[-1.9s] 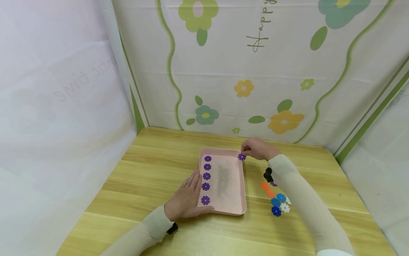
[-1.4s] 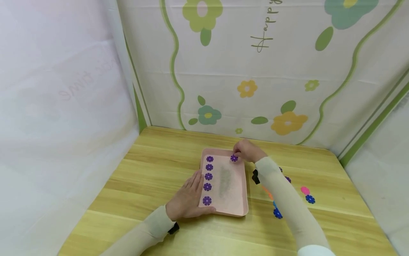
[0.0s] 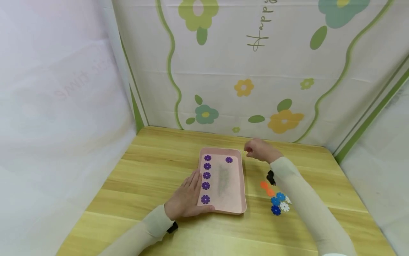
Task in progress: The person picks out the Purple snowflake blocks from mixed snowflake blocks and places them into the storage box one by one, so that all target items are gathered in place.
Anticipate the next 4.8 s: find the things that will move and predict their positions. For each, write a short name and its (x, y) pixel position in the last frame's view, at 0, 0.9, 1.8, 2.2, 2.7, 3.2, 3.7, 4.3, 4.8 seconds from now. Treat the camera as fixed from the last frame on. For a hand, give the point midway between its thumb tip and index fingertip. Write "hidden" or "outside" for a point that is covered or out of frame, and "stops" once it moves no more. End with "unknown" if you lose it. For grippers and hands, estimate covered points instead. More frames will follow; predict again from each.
purple snowflake block: (284, 177) (284, 177) (285, 177) (278, 170) (250, 162) (232, 164) (229, 168) stops
right hand: (247, 155) (284, 178) (286, 179) (283, 170) (252, 162) (233, 163) (231, 166) (238, 159) (272, 163)

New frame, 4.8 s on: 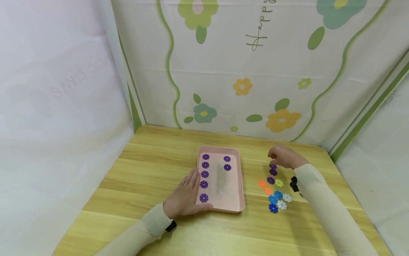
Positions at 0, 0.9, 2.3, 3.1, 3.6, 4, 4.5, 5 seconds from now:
purple snowflake block: (273, 166) (273, 166) (253, 158) (227, 172) (228, 177) stops
right hand: (270, 162) (275, 168) (256, 157) (228, 171) (226, 174) (236, 166) (264, 165) (274, 172)

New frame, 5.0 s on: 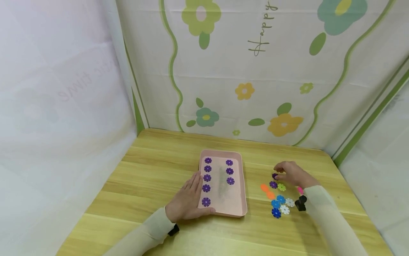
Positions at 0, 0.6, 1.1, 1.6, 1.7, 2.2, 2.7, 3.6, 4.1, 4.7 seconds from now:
purple snowflake block: (275, 176) (276, 175) (273, 176) (257, 174) (252, 174) (234, 182) (231, 190) stops
right hand: (276, 176) (275, 179) (276, 176) (260, 173) (255, 173) (236, 182) (229, 189) (257, 180) (270, 188) (272, 188)

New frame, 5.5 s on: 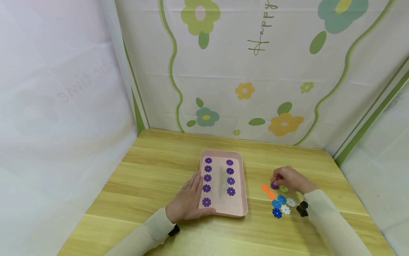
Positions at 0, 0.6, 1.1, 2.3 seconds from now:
purple snowflake block: (274, 185) (264, 185) (250, 189) (232, 202)
right hand: (275, 185) (267, 185) (252, 189) (231, 201)

